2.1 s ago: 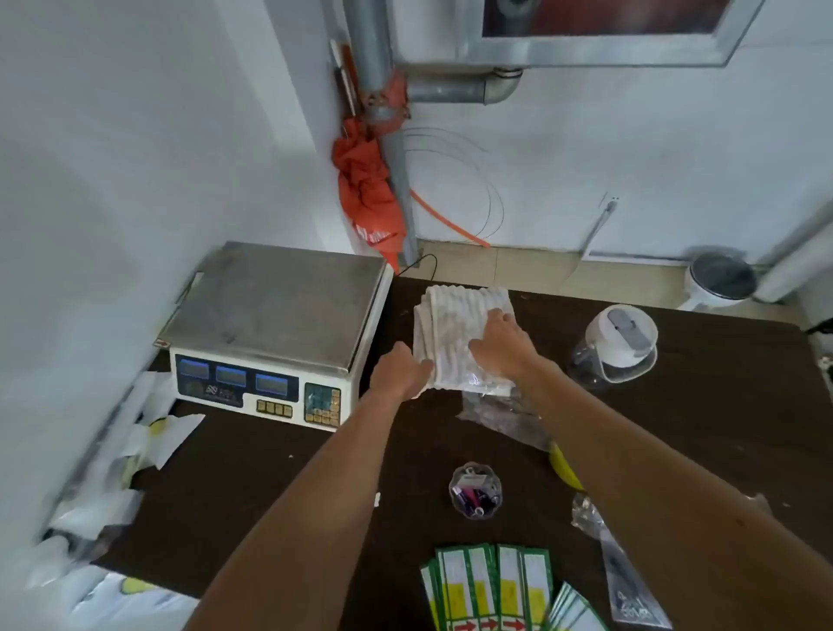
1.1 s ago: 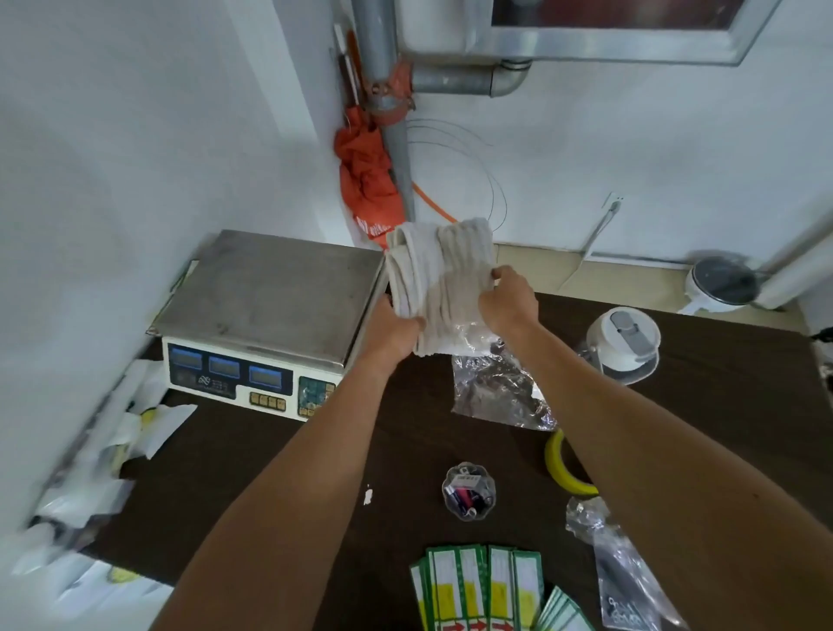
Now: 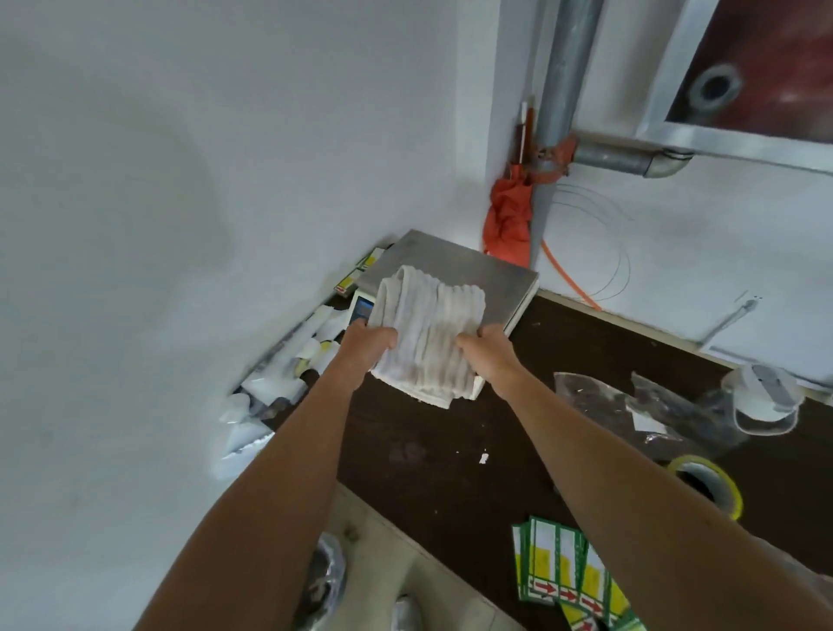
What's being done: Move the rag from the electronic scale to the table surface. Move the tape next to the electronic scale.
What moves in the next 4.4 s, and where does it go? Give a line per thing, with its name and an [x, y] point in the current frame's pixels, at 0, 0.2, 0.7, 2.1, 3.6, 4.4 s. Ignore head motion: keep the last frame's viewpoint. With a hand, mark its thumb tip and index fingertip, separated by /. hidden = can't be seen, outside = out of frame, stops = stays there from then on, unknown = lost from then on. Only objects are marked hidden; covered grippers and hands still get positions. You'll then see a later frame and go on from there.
white folded rag: [424, 334] [400, 364] [377, 414] [356, 401] stops
yellow tape roll: [705, 488] [705, 488] [705, 488] [705, 488] [720, 482] [557, 395]
left hand: [395, 342]/[389, 331] [364, 367]/[358, 360] [341, 403]/[326, 387] [627, 433]/[621, 441] [708, 496]/[705, 483] [565, 401]/[541, 385]
right hand: [458, 339]/[467, 344] [427, 372]/[434, 378] [405, 422]/[419, 415] [714, 466]/[701, 470] [764, 487]/[763, 474] [586, 376]/[592, 376]

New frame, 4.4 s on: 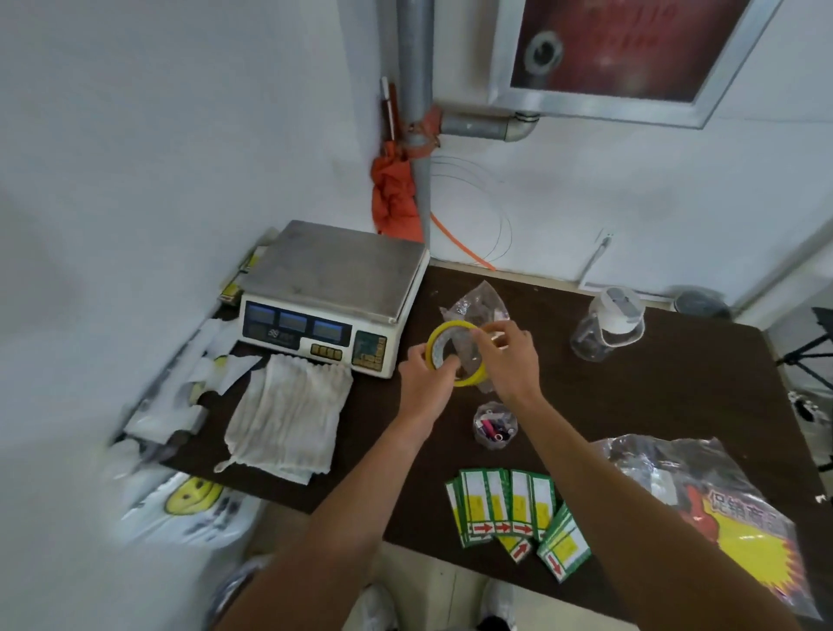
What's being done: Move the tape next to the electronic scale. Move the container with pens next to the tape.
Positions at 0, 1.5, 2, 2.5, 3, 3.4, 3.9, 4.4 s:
yellow tape roll: [457, 353] [339, 397] stops
clear container with pens: [495, 425] [495, 425] [495, 425] [493, 425] [491, 424] [490, 426] [476, 430] [417, 421]
left hand: [462, 356]/[440, 347] [327, 408]/[318, 397] [328, 417]/[319, 402] [440, 418]/[441, 408] [484, 434]/[470, 407] [480, 445]/[467, 408] [471, 443]/[463, 419] [414, 439]/[401, 418]
right hand: [476, 329]/[482, 327] [339, 402]/[351, 392] [364, 413]/[367, 416] [457, 397]/[452, 411] [512, 417]/[522, 406] [511, 422]/[508, 426] [503, 428]/[498, 433] [428, 418]/[437, 415]

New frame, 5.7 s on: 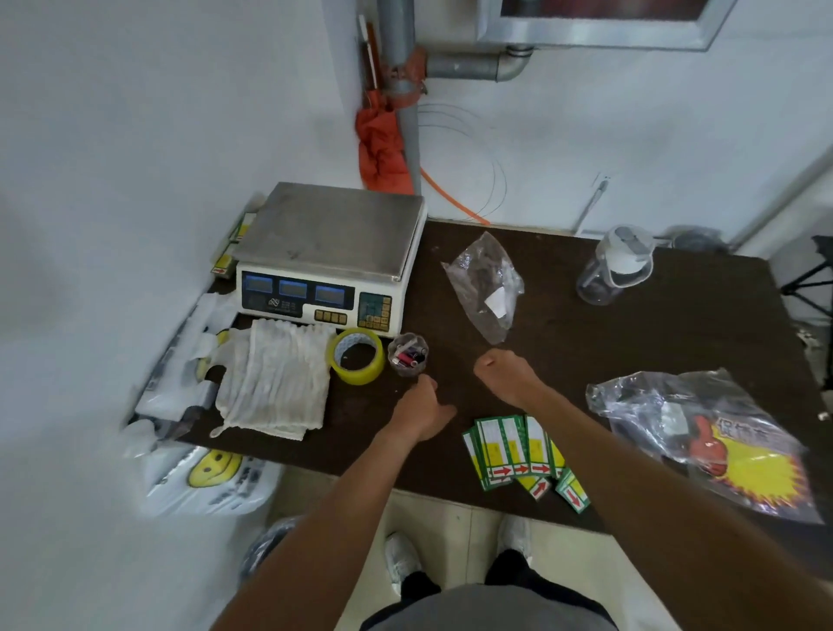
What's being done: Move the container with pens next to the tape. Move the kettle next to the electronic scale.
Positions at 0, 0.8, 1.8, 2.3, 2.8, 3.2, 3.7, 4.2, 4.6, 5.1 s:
clear kettle with white lid: [617, 263] [617, 263] [616, 275] [614, 270] [598, 267] [546, 245] [420, 254] [343, 349] [331, 375] [333, 382]
left hand: [452, 408]/[433, 389] [507, 439]/[483, 414] [646, 289]/[613, 260] [648, 280]/[625, 238] [636, 278]/[602, 238] [601, 254]/[548, 220] [453, 257]/[407, 230] [355, 351]/[315, 326] [344, 384]/[299, 357] [347, 395]/[300, 367]
right hand: [479, 370]/[478, 384] [585, 440]/[579, 432] [671, 266]/[675, 255] [665, 250]/[656, 236] [652, 248]/[649, 215] [596, 223]/[584, 194] [415, 227]/[424, 211] [327, 327]/[332, 311] [320, 360]/[318, 343] [326, 373]/[319, 356]

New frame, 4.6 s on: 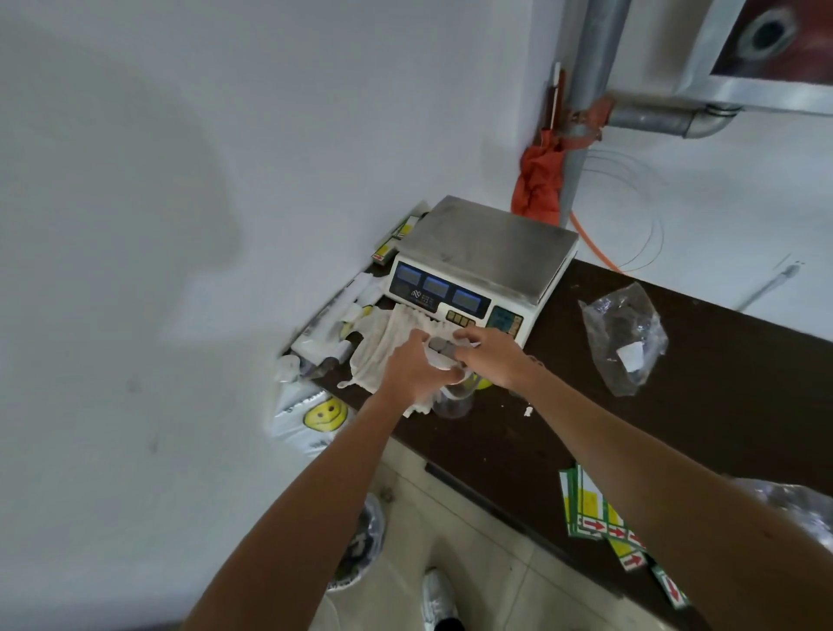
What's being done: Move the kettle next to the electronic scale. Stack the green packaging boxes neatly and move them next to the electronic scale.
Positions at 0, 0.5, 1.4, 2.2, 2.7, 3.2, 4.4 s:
bunch of green packaging boxes: [596, 511] [596, 511] hidden [626, 519] [617, 512] [611, 510] [602, 507]
left hand: [467, 375]/[431, 341] [465, 386]/[429, 350] [597, 395]/[580, 366] [611, 522]/[579, 472] [609, 520]/[586, 477] [608, 521]/[585, 475] [602, 520]/[582, 473]
right hand: [453, 348]/[452, 334] [455, 360]/[450, 345] [595, 380]/[588, 389] [711, 583]/[739, 580] [687, 559]/[713, 541] [665, 529]/[700, 526] [643, 521]/[657, 522]

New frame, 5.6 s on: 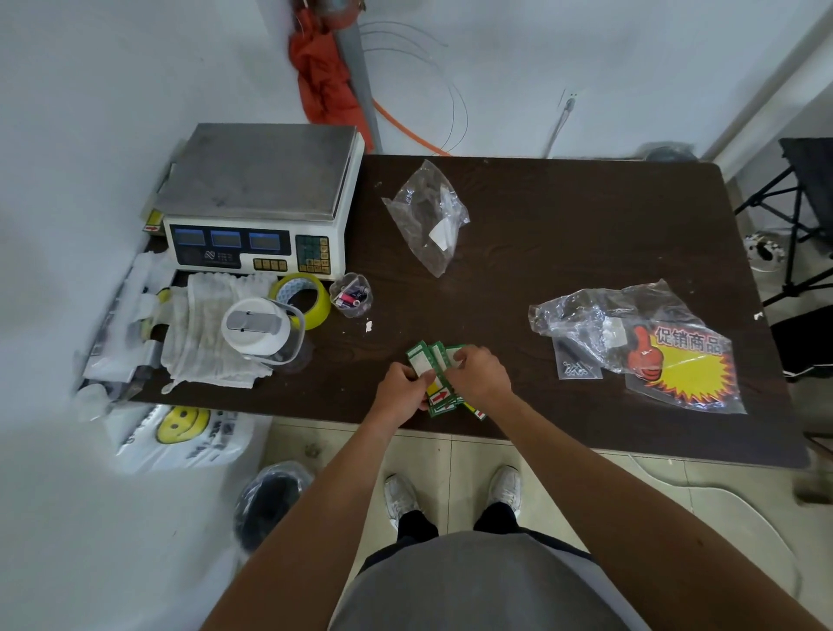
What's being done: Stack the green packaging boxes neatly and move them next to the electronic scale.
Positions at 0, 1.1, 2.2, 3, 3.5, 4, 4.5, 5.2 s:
bunch of green packaging boxes: [439, 377] [428, 377] [427, 379] [448, 377] [458, 392] [456, 392] [448, 374] [452, 368]
left hand: [430, 373]/[418, 378] [417, 379]/[411, 378] [418, 379]/[409, 380] [415, 376]/[409, 372] [445, 410]/[415, 365] [443, 414]/[405, 370] [413, 374]/[419, 369] [443, 339]/[443, 356]
right hand: [448, 368]/[455, 360] [439, 377]/[440, 371] [436, 379]/[445, 369] [458, 373]/[460, 364] [473, 392]/[477, 374] [461, 398]/[477, 384] [451, 381]/[458, 373] [455, 375]/[456, 354]

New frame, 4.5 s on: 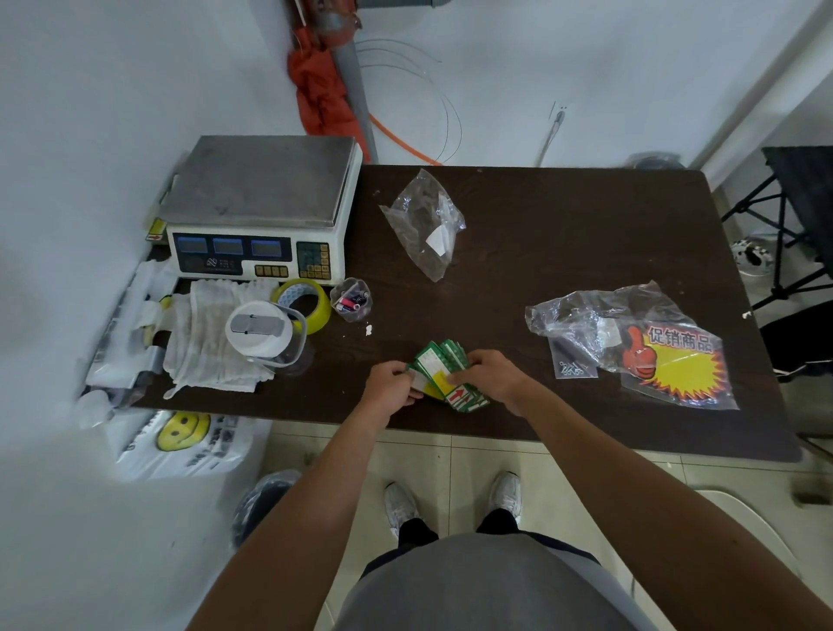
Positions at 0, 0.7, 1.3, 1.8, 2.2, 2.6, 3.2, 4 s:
bunch of green packaging boxes: [445, 375] [449, 369] [445, 378] [456, 381] [462, 380] stops
left hand: [411, 375]/[417, 371] [440, 340]/[440, 357] [443, 358]/[423, 368] [443, 369]/[428, 371] [446, 367]/[430, 360] [450, 369]/[422, 370] [449, 387]/[436, 376] [446, 386]/[445, 368]
right hand: [449, 381]/[455, 374] [452, 375]/[453, 355] [454, 382]/[445, 361] [467, 391]/[473, 369] [475, 391]/[480, 372] [476, 391]/[480, 372] [483, 380]/[485, 370] [482, 391]/[484, 371]

